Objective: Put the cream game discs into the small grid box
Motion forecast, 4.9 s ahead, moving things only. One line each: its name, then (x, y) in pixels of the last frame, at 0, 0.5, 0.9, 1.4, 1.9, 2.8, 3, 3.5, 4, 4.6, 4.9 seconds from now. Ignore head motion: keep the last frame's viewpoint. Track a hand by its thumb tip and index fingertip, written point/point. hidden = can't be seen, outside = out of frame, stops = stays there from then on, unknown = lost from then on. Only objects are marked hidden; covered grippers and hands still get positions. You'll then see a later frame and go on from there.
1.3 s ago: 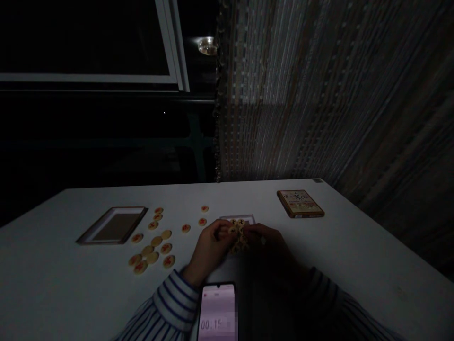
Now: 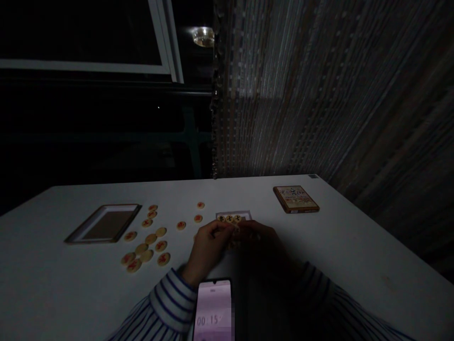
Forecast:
cream disc with black character: (236, 227) (237, 227) (236, 227) (236, 229) (251, 216) (248, 214) stops
left hand: (233, 226)/(233, 229) (239, 232)/(237, 228) (235, 227)/(235, 228) (230, 224)/(232, 226) (217, 227)/(220, 223) (218, 230)/(223, 227) stops
right hand: (241, 236)/(236, 229) (242, 229)/(237, 229) (239, 238)/(231, 227) (238, 234)/(234, 226) (254, 221)/(250, 209) (247, 217)/(247, 213) stops

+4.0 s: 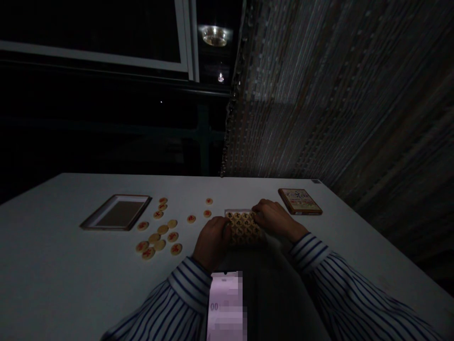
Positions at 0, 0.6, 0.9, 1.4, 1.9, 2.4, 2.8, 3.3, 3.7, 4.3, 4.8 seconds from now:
left hand: (228, 227)/(232, 223) (228, 227)/(232, 225) (228, 227)/(232, 225) (228, 227)/(232, 225) (228, 227)/(232, 225) (228, 227)/(232, 226) (229, 241)/(231, 227) (229, 250)/(232, 230) (229, 248)/(231, 231) (225, 245)/(229, 230) (226, 246)/(230, 231)
right hand: (255, 216)/(252, 211) (257, 215)/(253, 213) (257, 214)/(253, 214) (256, 214)/(255, 215) (256, 214)/(253, 214) (261, 215)/(257, 211) (266, 236)/(262, 220) (264, 243)/(256, 227) (264, 242)/(254, 231) (261, 242)/(252, 230) (262, 248)/(256, 242)

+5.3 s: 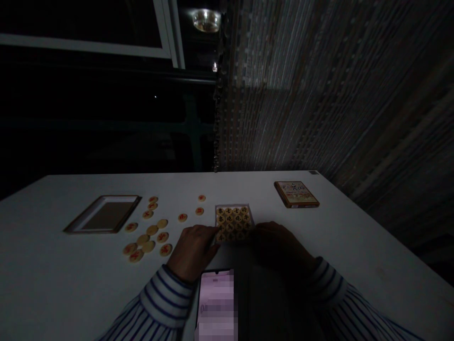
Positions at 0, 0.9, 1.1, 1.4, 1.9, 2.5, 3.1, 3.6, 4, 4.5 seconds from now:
left hand: (217, 244)/(222, 230) (217, 244)/(222, 230) (218, 243)/(222, 230) (217, 244)/(223, 231) (217, 244)/(222, 231) (218, 244)/(222, 228) (218, 241)/(219, 224) (172, 204)/(174, 201) (198, 221)/(199, 218) (201, 235)/(200, 227)
right hand: (258, 243)/(251, 238) (248, 245)/(241, 229) (245, 243)/(240, 227) (242, 246)/(234, 235) (250, 239)/(244, 223) (257, 237)/(248, 225) (255, 238)/(252, 220) (265, 222)/(261, 216) (256, 212)/(251, 209) (244, 222)/(237, 218)

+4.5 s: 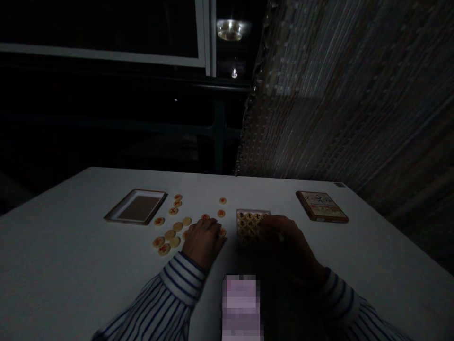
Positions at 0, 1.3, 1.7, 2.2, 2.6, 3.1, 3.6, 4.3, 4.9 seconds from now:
cream disc with red character: (222, 232) (234, 225) (252, 223) (261, 233) (263, 234) (263, 232) (262, 232) (263, 235) (264, 232)
left hand: (223, 237)/(222, 230) (233, 230)/(233, 218) (250, 228)/(252, 216) (256, 241)/(256, 233) (260, 245)/(262, 235) (260, 239)/(259, 229) (261, 237)/(257, 228) (261, 237)/(264, 228) (261, 237)/(259, 229)
right hand: (269, 231)/(262, 226) (276, 232)/(270, 228) (278, 233)/(271, 228) (273, 238)/(265, 234) (269, 242)/(261, 237) (269, 234)/(265, 233) stops

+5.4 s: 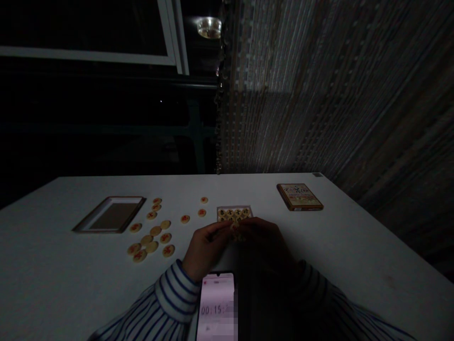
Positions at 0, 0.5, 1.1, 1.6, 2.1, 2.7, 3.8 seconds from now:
cream disc with red character: (235, 226) (235, 227) (235, 228) (246, 225) (250, 230) stops
left hand: (233, 230)/(235, 223) (231, 229)/(232, 223) (229, 229)/(232, 225) (219, 230)/(223, 222) (218, 233)/(223, 224) stops
right hand: (241, 229)/(237, 227) (240, 232)/(234, 224) (238, 234)/(235, 234) (249, 230)/(246, 221) (255, 231)/(254, 226) (255, 235)/(254, 231) (256, 239)/(254, 234)

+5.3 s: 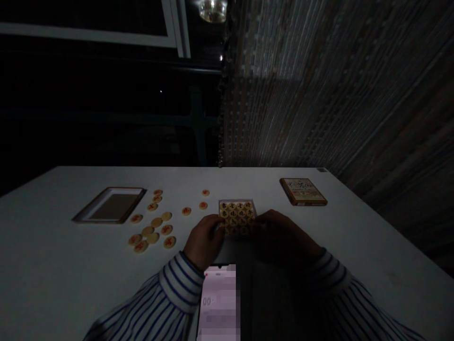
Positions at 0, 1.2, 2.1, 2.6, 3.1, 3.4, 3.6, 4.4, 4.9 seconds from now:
cream disc with red character: (170, 242) (170, 242) (170, 242) (170, 242) (169, 241) (168, 236) (171, 233) (204, 215) (226, 211)
left hand: (222, 227)/(225, 219) (212, 222)/(213, 221) (169, 243)/(171, 230) (171, 248)/(170, 235) (169, 247)/(170, 234) (168, 240)/(170, 229) (170, 239)/(173, 224) (204, 220)/(207, 208) (227, 217)/(228, 206)
right hand: (259, 230)/(256, 222) (264, 215)/(260, 213) (211, 217)/(207, 218) (201, 227)/(196, 225) (203, 226)/(197, 224) (205, 224)/(200, 220) (208, 218)/(203, 215) (246, 212)/(240, 208) (253, 214)/(250, 211)

